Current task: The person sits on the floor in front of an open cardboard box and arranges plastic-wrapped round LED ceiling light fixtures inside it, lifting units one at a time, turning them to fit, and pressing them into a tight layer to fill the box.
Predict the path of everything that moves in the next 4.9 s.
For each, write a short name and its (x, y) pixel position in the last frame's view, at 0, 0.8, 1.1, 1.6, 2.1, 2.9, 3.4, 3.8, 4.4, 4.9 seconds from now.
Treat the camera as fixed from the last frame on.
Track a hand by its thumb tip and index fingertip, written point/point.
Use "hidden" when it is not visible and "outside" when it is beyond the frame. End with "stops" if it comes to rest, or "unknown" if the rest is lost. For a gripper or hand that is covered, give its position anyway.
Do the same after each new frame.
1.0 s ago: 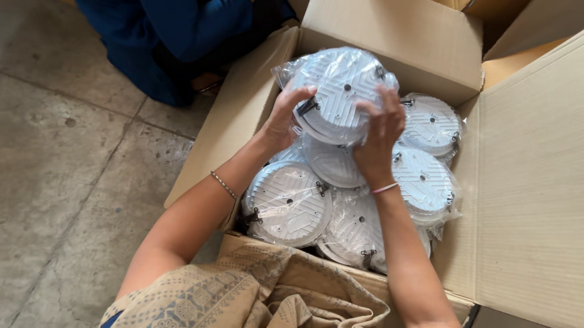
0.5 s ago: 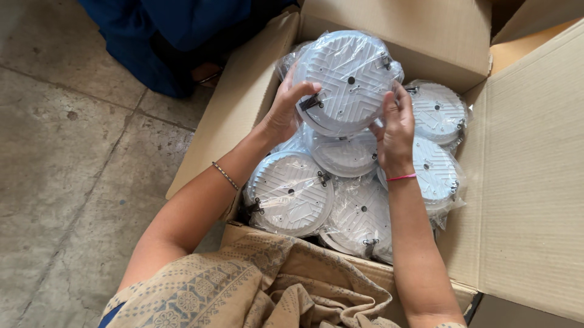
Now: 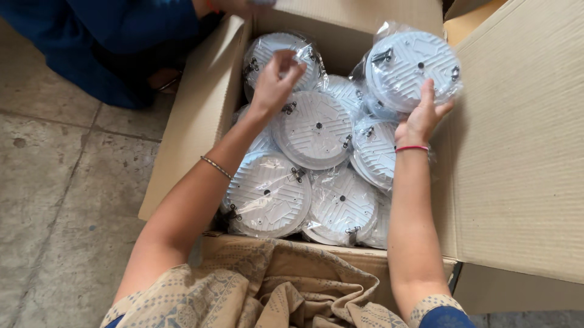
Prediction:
plastic-wrapped round white LED fixture: (415, 68) (352, 70) (354, 70) (355, 69) (355, 66) (365, 97) stops
plastic-wrapped round white LED fixture: hidden (287, 2) (287, 2) (287, 2) (287, 2) (289, 3) (352, 64) (354, 74) (368, 119) (309, 96)
left hand: (308, 67)/(295, 49) (325, 103)/(313, 71) (345, 105)/(348, 64) (336, 102)/(346, 65) (332, 90)/(348, 61) (294, 70)/(290, 69) (334, 99)/(327, 74) (333, 109)/(326, 80) (343, 108)/(337, 87) (278, 87)/(282, 70)
right hand: (431, 78)/(454, 86) (365, 74)/(392, 71) (362, 88)/(385, 81) (365, 79)/(387, 72) (358, 108)/(382, 80) outside (368, 90)/(371, 65) (365, 101)/(374, 75) (400, 116)/(397, 91) (384, 198)/(393, 150)

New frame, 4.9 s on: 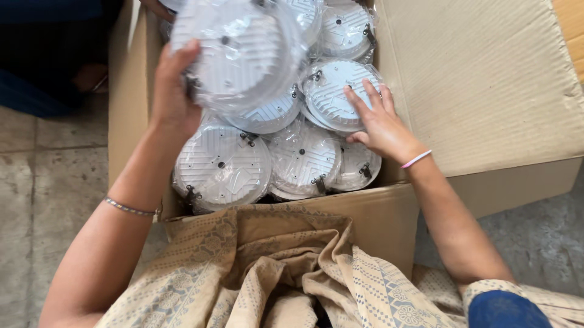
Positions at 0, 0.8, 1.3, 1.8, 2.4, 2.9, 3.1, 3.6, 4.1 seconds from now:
plastic-wrapped round white LED fixture: (233, 47) (242, 60) (233, 66) (264, 91) (361, 150) (364, 147) (366, 148) (367, 150) (372, 150)
plastic-wrapped round white LED fixture: (342, 91) (342, 91) (337, 81) (336, 74) (337, 71) (337, 71) (337, 71) (337, 71) (341, 64)
left hand: (194, 45)/(200, 27) (203, 54)/(207, 37) (196, 62)/(201, 47) (233, 81)/(224, 61) (345, 138)/(324, 127) (353, 136)/(331, 122) (353, 142)/(326, 130) (355, 133)/(325, 121) (357, 130)/(337, 125)
right hand: (351, 140)/(347, 88) (350, 94)/(380, 62) (345, 76)/(363, 68) (342, 66)/(351, 63) (360, 115)/(371, 111) (375, 101)/(375, 107) (373, 101)/(375, 110) (345, 95)/(383, 56) (331, 110)/(345, 46)

